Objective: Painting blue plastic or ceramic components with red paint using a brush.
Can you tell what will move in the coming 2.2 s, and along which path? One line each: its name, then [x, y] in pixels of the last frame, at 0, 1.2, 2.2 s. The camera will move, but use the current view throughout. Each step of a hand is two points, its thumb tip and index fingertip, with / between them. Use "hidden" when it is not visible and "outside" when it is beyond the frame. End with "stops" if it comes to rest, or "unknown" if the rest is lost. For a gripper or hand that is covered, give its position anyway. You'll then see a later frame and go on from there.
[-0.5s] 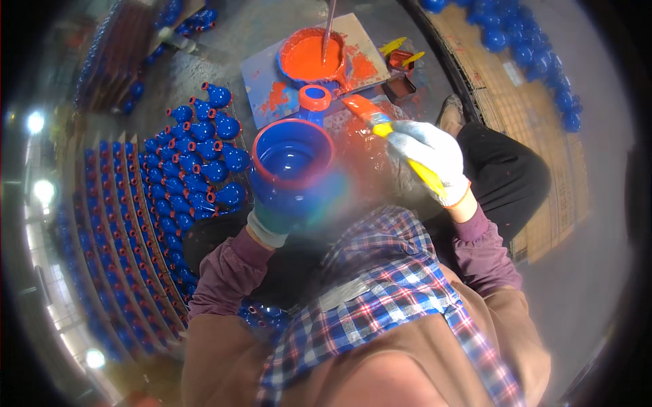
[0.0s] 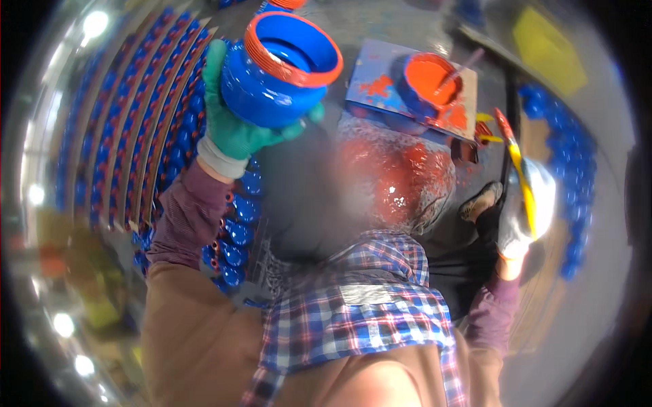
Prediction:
blue pot-shaped component with red rims: [277, 73] [255, 243] [251, 234]
yellow-handled paintbrush: [517, 165] [493, 113] [474, 140]
left hand: [218, 51]/[300, 53] [238, 235]/[257, 233] [233, 226]/[249, 221]
right hand: [513, 177]/[523, 163] [495, 111]/[492, 108] [484, 144]/[478, 142]

